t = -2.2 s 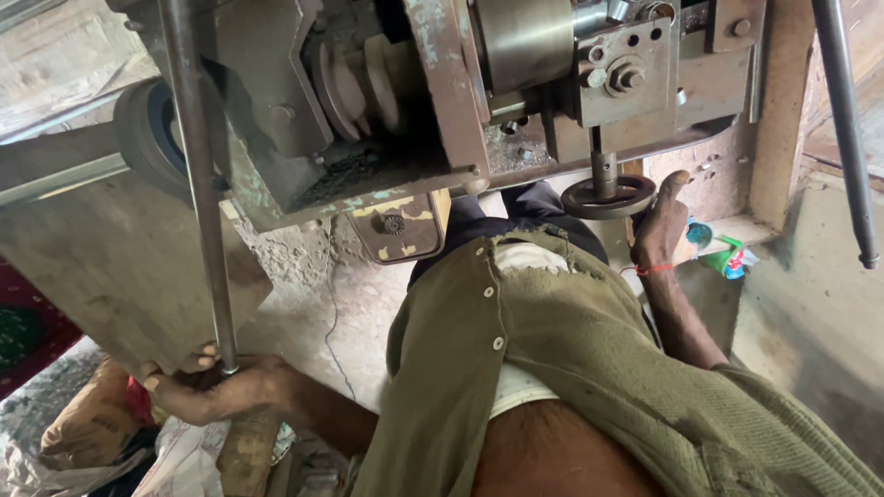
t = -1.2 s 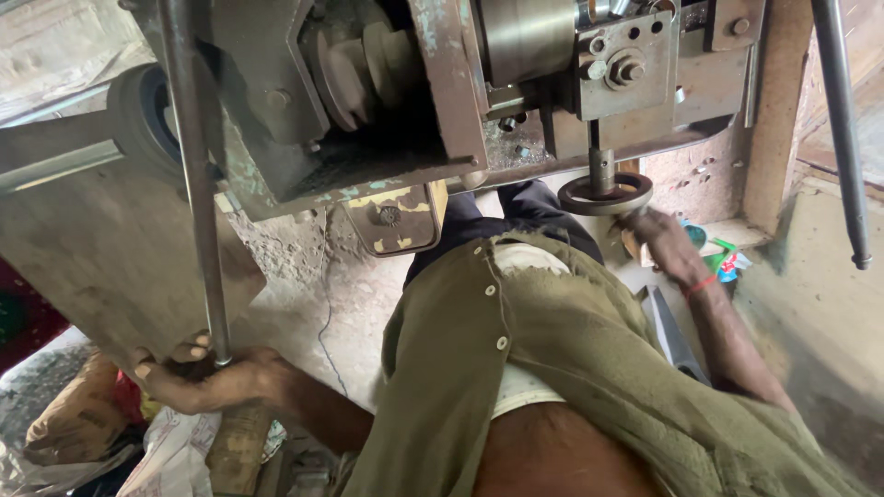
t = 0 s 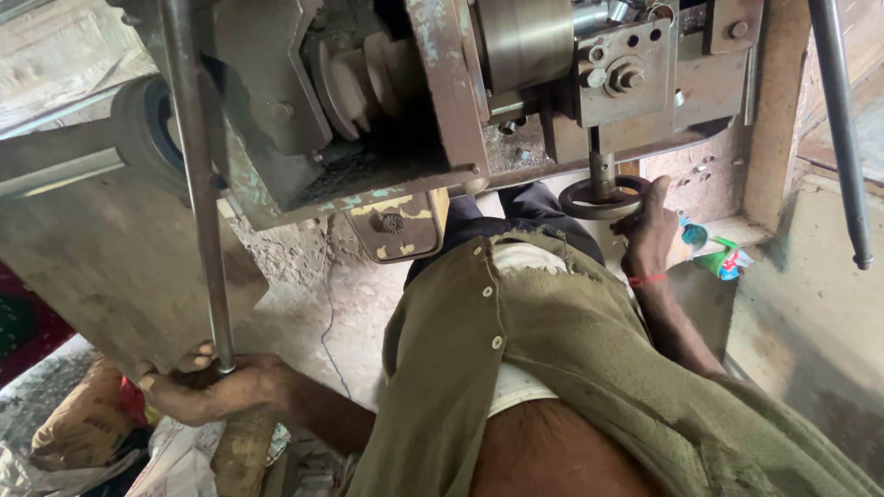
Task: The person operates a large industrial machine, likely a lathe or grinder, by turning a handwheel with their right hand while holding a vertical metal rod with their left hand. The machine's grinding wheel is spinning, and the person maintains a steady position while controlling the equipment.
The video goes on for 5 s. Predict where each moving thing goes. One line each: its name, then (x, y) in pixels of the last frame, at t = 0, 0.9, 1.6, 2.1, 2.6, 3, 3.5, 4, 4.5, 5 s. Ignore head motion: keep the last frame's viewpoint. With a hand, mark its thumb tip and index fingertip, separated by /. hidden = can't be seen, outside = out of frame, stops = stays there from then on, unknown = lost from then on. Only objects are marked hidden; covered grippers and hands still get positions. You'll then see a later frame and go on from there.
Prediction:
left hand: (156, 391)/(148, 357) (155, 387)/(153, 356) (190, 397)/(154, 381) (159, 390)/(156, 357) (159, 387)/(157, 358) (156, 383)/(153, 353) (171, 384)/(160, 358) (146, 387)/(141, 350) (148, 387)/(149, 358) (170, 390)/(154, 363)
right hand: (665, 185)/(623, 187) (639, 195)/(615, 212) (592, 211)/(583, 199) (640, 202)/(626, 187) (683, 178)/(628, 183) (689, 175)/(631, 188) (579, 213)/(582, 212) (584, 226)/(578, 211) (610, 227)/(602, 214) (668, 189)/(623, 188)

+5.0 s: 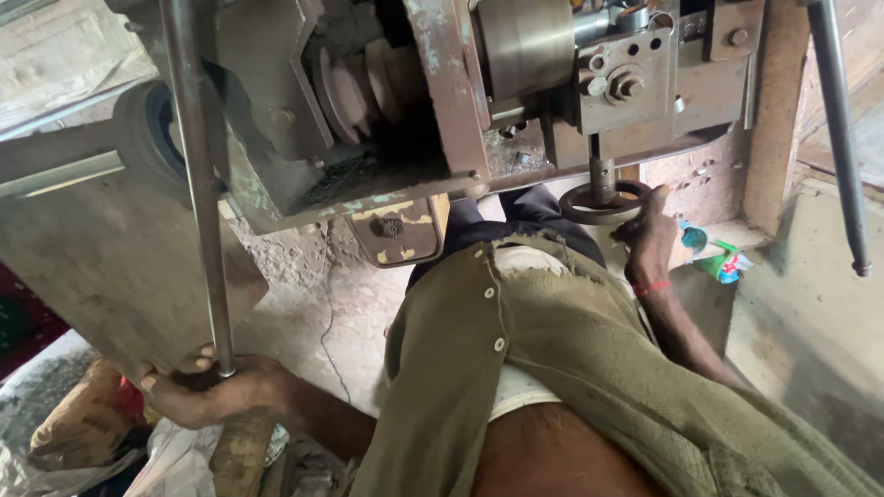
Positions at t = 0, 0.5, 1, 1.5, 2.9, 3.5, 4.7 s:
left hand: (170, 390)/(154, 363) (156, 385)/(144, 355) (147, 380)/(141, 351) (161, 383)/(163, 350) (207, 355)/(170, 381) (209, 357)/(165, 375) (156, 381)/(146, 355)
right hand: (668, 190)/(624, 190) (689, 183)/(631, 197) (575, 213)/(578, 204) (587, 218)/(572, 207) (694, 177)/(636, 190) (569, 211)/(569, 214) (579, 214)/(574, 210)

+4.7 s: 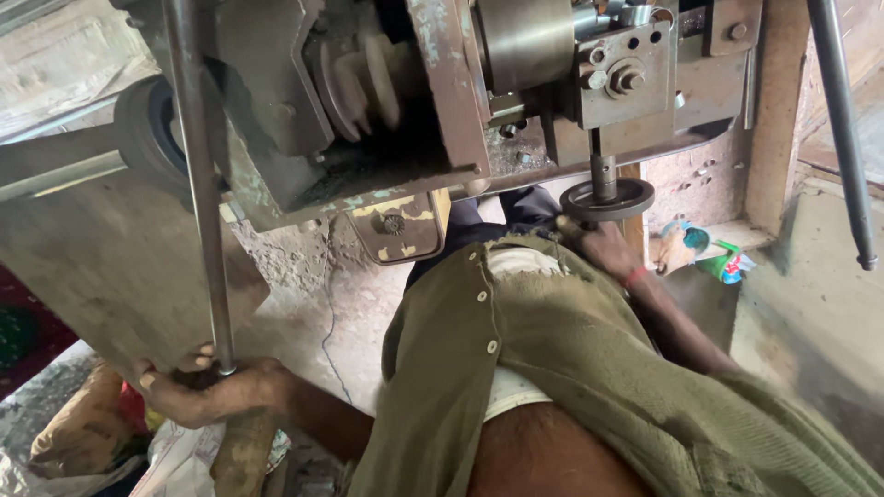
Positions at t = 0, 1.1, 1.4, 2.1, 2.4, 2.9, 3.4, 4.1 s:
left hand: (154, 382)/(145, 356) (157, 396)/(149, 373) (152, 380)/(144, 352) (152, 382)/(153, 354) (149, 380)/(184, 366) (159, 390)/(157, 360) (158, 389)/(149, 358) (158, 380)/(154, 346)
right hand: (576, 214)/(572, 210) (617, 202)/(598, 224) (624, 204)/(613, 203) (592, 229)/(584, 231) (579, 209)/(577, 214) (688, 180)/(631, 191) (676, 174)/(624, 191) (575, 214)/(567, 207)

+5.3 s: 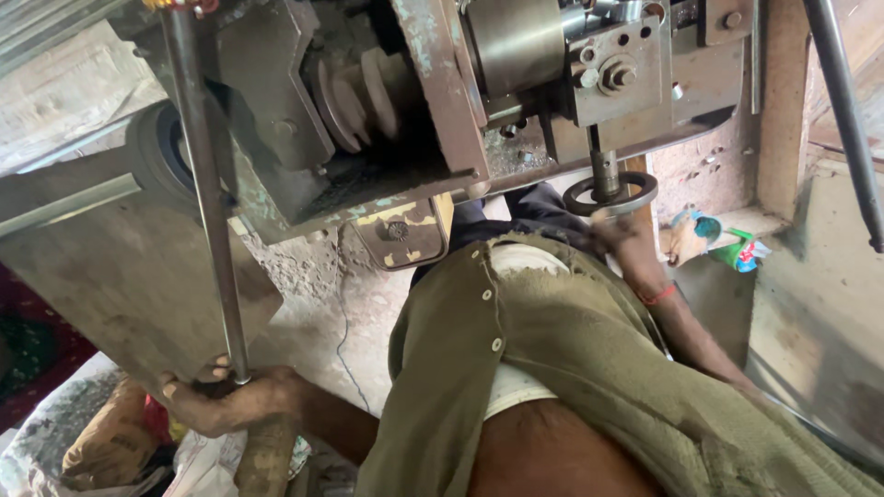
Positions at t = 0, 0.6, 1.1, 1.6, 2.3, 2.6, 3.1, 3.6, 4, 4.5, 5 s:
long steel lever rod: (210, 193) (209, 196) (212, 201) (206, 199) (230, 197) (229, 196) (228, 195) (212, 204) (214, 206) (219, 201) (221, 201)
left hand: (208, 366)/(173, 388) (176, 394)/(171, 367) (168, 394)/(162, 362) (164, 388)/(164, 361) (216, 398)/(211, 380) (252, 375)/(216, 393) (242, 372)/(204, 392) (179, 406)/(175, 379) (215, 371)/(181, 403) (228, 368)/(191, 398) (215, 368)/(181, 397)
right hand: (600, 217)/(594, 225) (687, 171)/(645, 214) (618, 213)/(612, 214) (564, 230)/(563, 225) (581, 206)/(590, 198) (576, 208)/(576, 202) (578, 214)/(573, 203) (633, 219)/(616, 223) (615, 204)/(607, 210) (695, 171)/(652, 210) (696, 166)/(644, 195)

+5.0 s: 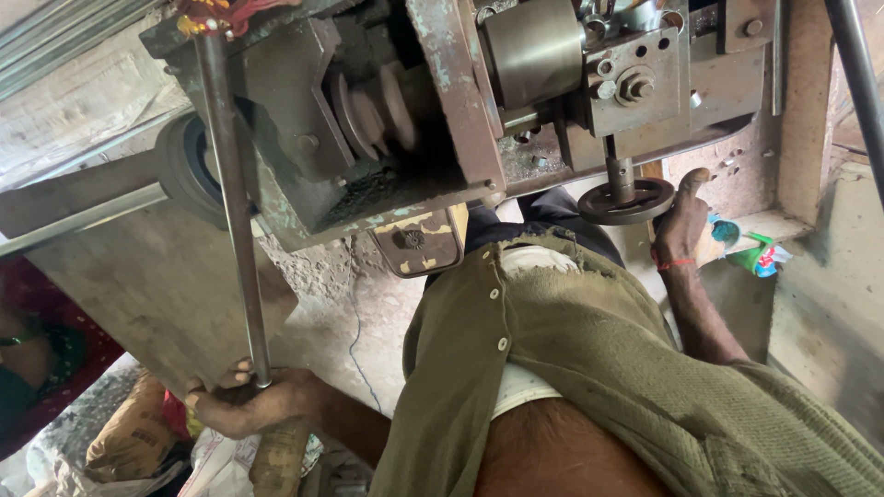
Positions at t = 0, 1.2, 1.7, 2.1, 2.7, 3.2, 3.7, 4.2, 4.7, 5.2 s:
left hand: (229, 368)/(197, 396) (237, 368)/(197, 398) (229, 368)/(192, 404) (232, 367)/(197, 399) (220, 388)/(191, 390) (210, 393)/(190, 380) (265, 367)/(214, 400) (187, 401)/(182, 373) (222, 368)/(187, 389) (222, 392)/(199, 384)
right hand: (707, 171)/(654, 199) (585, 220)/(578, 203) (591, 226)/(593, 236) (697, 182)/(644, 190) (698, 172)/(657, 216) (641, 196)/(637, 198) (616, 210)/(614, 207) (594, 213)/(594, 203) (703, 180)/(650, 203) (695, 172)/(649, 194)

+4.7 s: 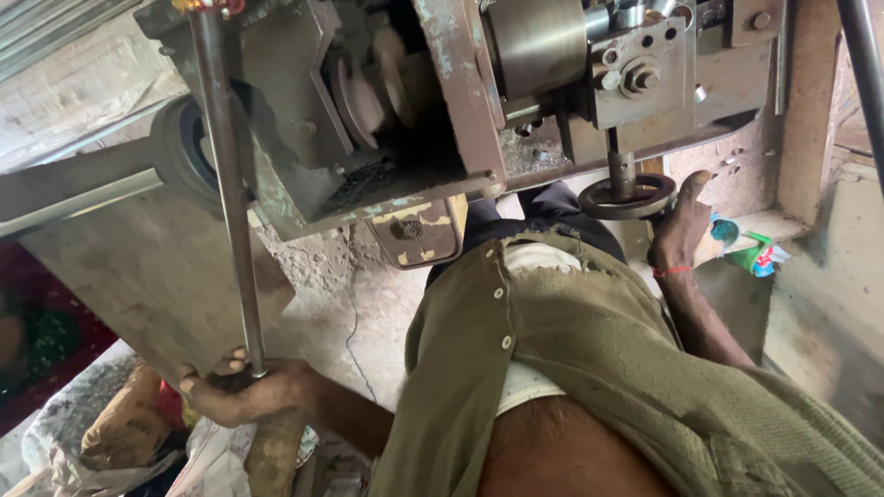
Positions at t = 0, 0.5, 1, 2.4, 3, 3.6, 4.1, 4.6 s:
left hand: (222, 359)/(187, 380) (222, 384)/(199, 376) (180, 381)/(184, 357) (210, 396)/(189, 379) (226, 361)/(196, 383) (238, 351)/(196, 383) (232, 374)/(194, 379) (180, 394)/(181, 367)
right hand: (708, 177)/(653, 200) (701, 168)/(653, 191) (645, 216)/(632, 217) (598, 222)/(596, 224) (709, 171)/(661, 209) (625, 210)/(624, 216) (598, 223)/(588, 219) (601, 227)/(596, 221)

